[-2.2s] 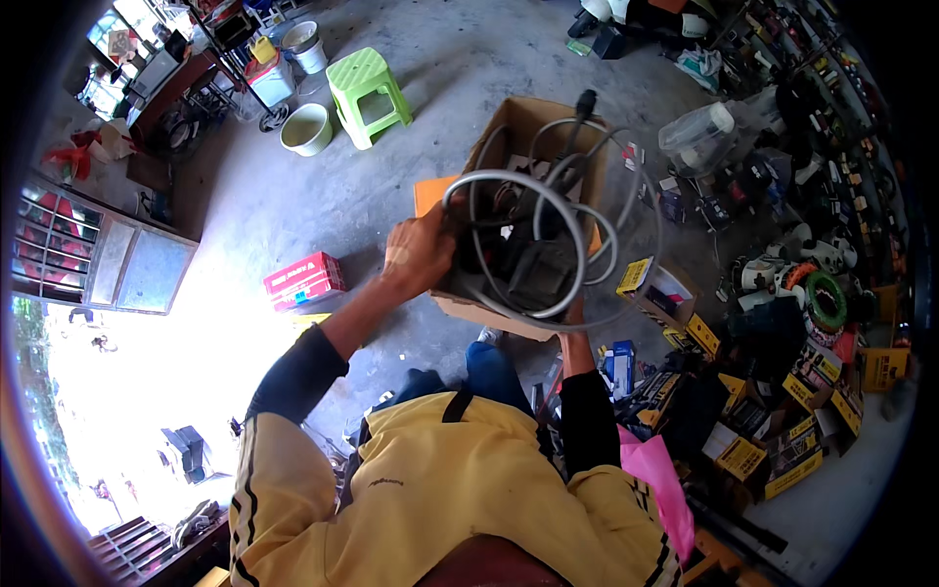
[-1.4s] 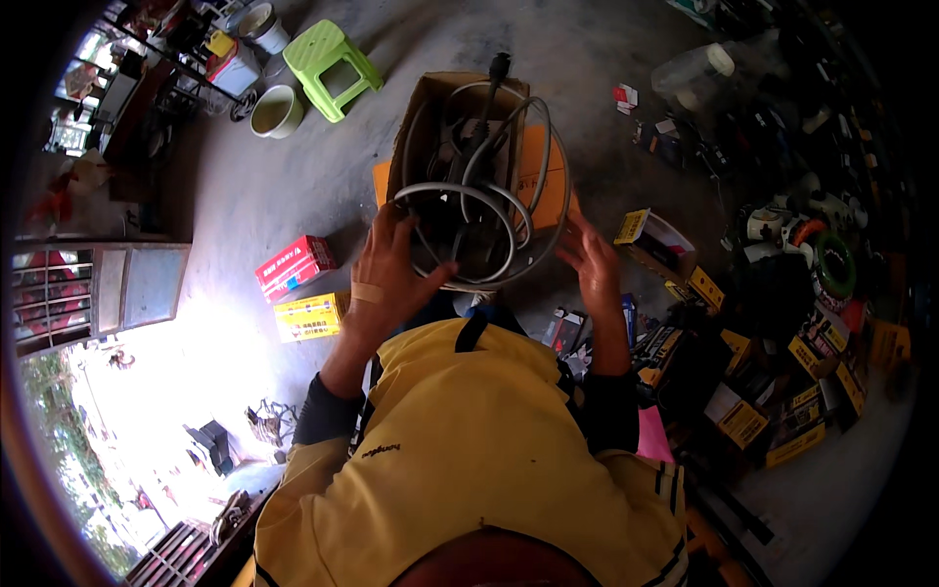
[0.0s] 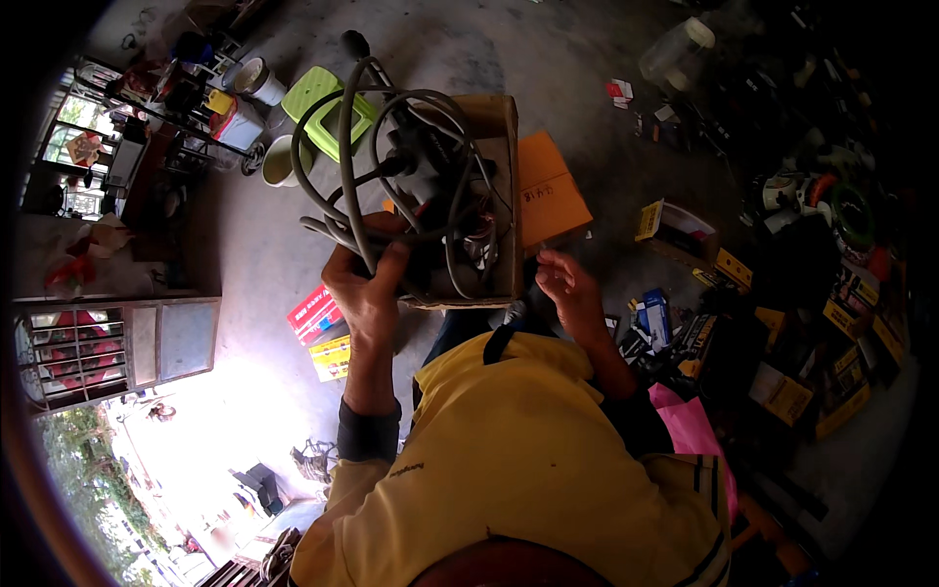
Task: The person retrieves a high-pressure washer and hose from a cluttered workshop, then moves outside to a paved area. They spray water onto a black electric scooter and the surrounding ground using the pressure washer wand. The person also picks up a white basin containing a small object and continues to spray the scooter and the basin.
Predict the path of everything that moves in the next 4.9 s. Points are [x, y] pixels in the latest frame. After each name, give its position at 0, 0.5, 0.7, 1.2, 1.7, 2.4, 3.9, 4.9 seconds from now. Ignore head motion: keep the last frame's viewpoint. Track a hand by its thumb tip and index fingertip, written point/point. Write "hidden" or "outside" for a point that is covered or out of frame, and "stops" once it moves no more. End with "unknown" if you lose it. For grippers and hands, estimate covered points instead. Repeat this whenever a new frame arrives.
black cordless pressure washer gun: [423, 169] [431, 160] [432, 170] [432, 185] [416, 209] [415, 205] [431, 189] [453, 213]
grey hose with filter end: [379, 176] [379, 182] [400, 177] [362, 185] [378, 195] [352, 203] [348, 211] [370, 217]
left hand: [399, 245]/[393, 227] [347, 278]/[346, 246] [349, 254]/[356, 236] [324, 267]/[380, 221] [361, 263]/[372, 239] [325, 273]/[352, 242] [348, 298]/[356, 293] [445, 163]/[434, 161]
right hand: [538, 275]/[542, 254] [505, 246]/[502, 222] [512, 242]/[508, 203] [421, 320]/[373, 278] [434, 326]/[421, 297] [451, 243]/[438, 258] [431, 275]/[427, 236] [430, 292]/[437, 269]

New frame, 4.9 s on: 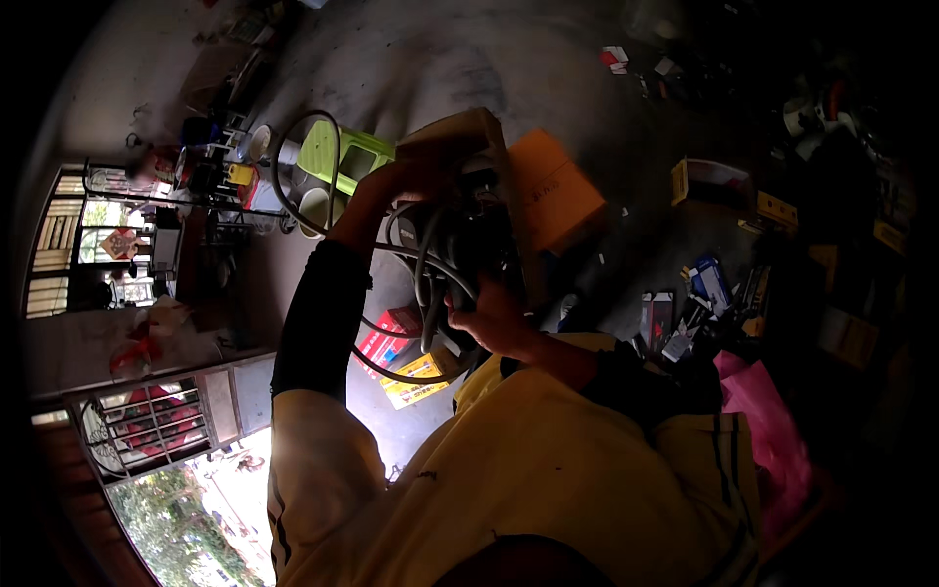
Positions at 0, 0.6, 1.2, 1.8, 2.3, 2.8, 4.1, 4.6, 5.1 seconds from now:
black cordless pressure washer gun: [458, 238] [458, 231] [481, 230] [517, 248] [501, 273] [554, 280] [701, 374] hidden [826, 280]
grey hose with filter end: [389, 257] [388, 249] [400, 263] [427, 275] [449, 276] [380, 230] [424, 252] [451, 237] [425, 243]
left hand: [446, 190]/[437, 190] [411, 176]/[411, 184] [363, 178]/[361, 174] [404, 168]/[400, 168] [517, 211]/[510, 210] [352, 127]/[360, 125] [410, 226]/[392, 185] [441, 248]/[444, 206] [409, 220]/[409, 208]
right hand: [454, 316]/[456, 292] [463, 276]/[460, 272] [485, 281]/[485, 270] [520, 328]/[525, 302] [486, 359]/[506, 320] [530, 363]/[550, 328] [638, 524]/[679, 436] unknown

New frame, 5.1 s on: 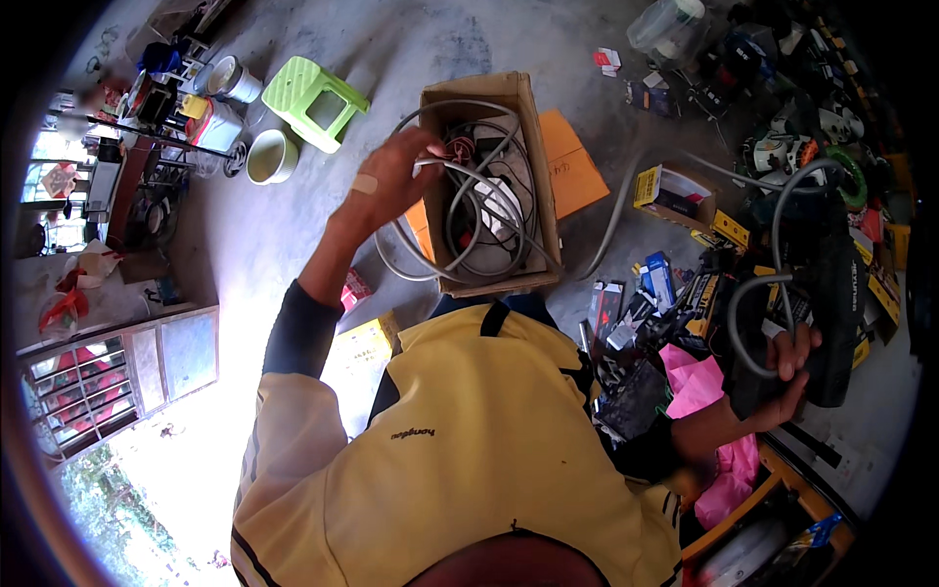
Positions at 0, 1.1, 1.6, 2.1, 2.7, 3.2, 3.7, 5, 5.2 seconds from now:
black cordless pressure washer gun: [825, 293] [788, 237] [745, 194] [725, 190] [717, 229] [697, 217] [695, 220] [688, 224] [683, 225]
grey hose with filter end: [458, 198] [475, 209] stops
black and red battery pack: hidden hidden hidden [461, 195] [470, 158] [608, 259] [582, 261] [584, 265] [574, 257]
left hand: [436, 170]/[439, 157] [469, 230]/[464, 221] [472, 219]/[477, 188] [465, 214]/[473, 191] [467, 187]/[473, 144] [591, 318]/[631, 283] [595, 288]/[546, 217] [596, 293]/[563, 231] [588, 285]/[555, 227]
right hand: [801, 378]/[816, 343] [780, 284]/[773, 258] [741, 235]/[732, 216] [726, 222]/[715, 210] [706, 221]/[700, 224] [666, 200]/[671, 203] [657, 202]/[662, 201] [641, 217]/[652, 205] [632, 227]/[646, 206]

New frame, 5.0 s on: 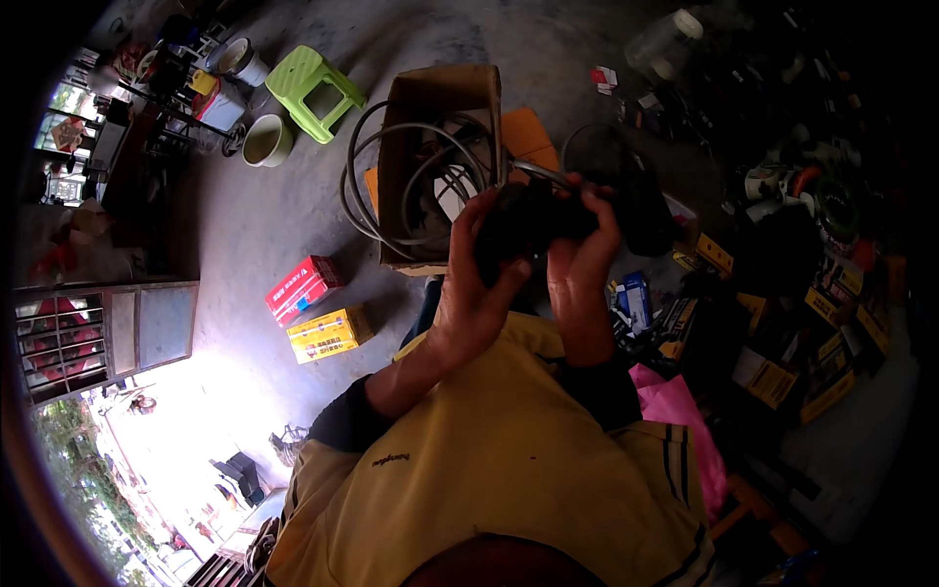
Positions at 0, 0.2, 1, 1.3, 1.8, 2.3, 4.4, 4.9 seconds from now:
black cordless pressure washer gun: [638, 205] [632, 206] [715, 201] [878, 323] hidden [881, 405] [108, 468] [121, 419]
grey hose with filter end: [411, 179] [411, 179] [411, 179] [411, 179] [433, 181] [425, 177] [231, 562] [171, 584]
black and red battery pack: [511, 232] [505, 226] hidden hidden hidden hidden hidden [187, 456]
left hand: [522, 262]/[491, 196] [518, 257]/[488, 195] [424, 211]/[396, 146] [428, 190]/[434, 117] [445, 156]/[450, 131] [453, 245]/[445, 204] [159, 569]/[150, 561] [187, 548]/[187, 544]
right hand: [586, 194]/[599, 185] [574, 203]/[593, 186] [697, 307]/[700, 261] [822, 408]/[830, 374] [846, 452]/[858, 423] [842, 427]/[837, 395] unknown

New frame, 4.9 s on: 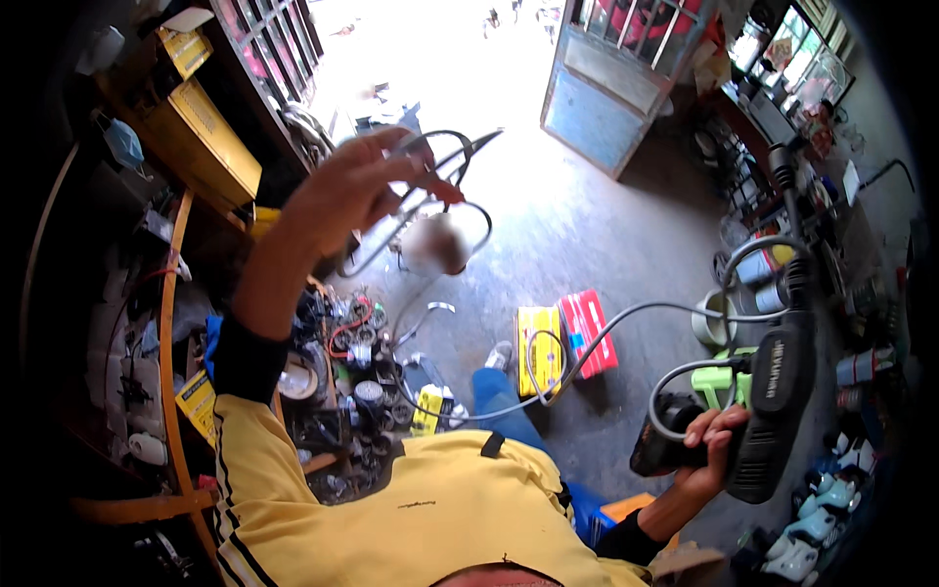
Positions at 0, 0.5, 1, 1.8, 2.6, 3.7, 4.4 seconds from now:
black cordless pressure washer gun: [772, 399] [625, 133] [560, 42] [535, 7] outside outside outside
grey hose with filter end: [448, 220] outside outside outside outside outside outside
black and red battery pack: [657, 448] [582, 196] [524, 77] [525, 23] outside outside outside
left hand: [422, 157]/[428, 159] [495, 64]/[486, 70] [522, 52]/[516, 57] outside outside outside outside
right hand: [721, 436]/[729, 415] [596, 158]/[599, 158] [538, 54]/[544, 56] [523, 13]/[527, 16] outside outside outside

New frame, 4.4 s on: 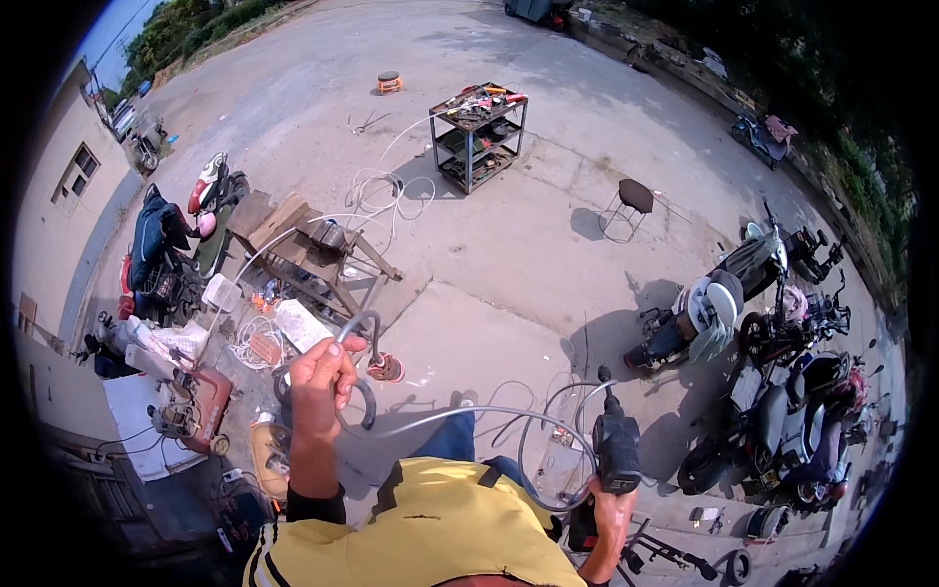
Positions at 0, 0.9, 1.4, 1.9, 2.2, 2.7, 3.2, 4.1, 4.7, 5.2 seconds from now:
black cordless pressure washer gun: [616, 445] [661, 278] [670, 229] [700, 189] [708, 183] [731, 185] [752, 186] [773, 203] [790, 221] [801, 241]
grey hose with filter end: [440, 414] [598, 212] [629, 173] [674, 154] [691, 153] [720, 153] [728, 153] [758, 185] [771, 211] [774, 225]
black and red battery pack: [584, 528] [639, 311] [658, 246] [699, 203] [706, 195] [724, 188] [739, 183] [760, 191] [780, 210] [796, 226]
left hand: [327, 344]/[353, 348] [553, 155]/[557, 165] [606, 130]/[607, 138] [651, 119]/[650, 122] [679, 125]/[676, 128] [720, 132]/[720, 135] [735, 144]/[735, 147] [753, 177]/[753, 177] [758, 202]/[757, 203] [754, 216]/[753, 217]
right hand: [590, 477]/[598, 468] [645, 287]/[647, 288] [658, 231]/[663, 233] [693, 191]/[695, 193] [703, 184]/[704, 186] [725, 182]/[726, 186] [744, 183]/[747, 186] [767, 197]/[769, 202] [786, 216]/[786, 219] [797, 233]/[798, 236]

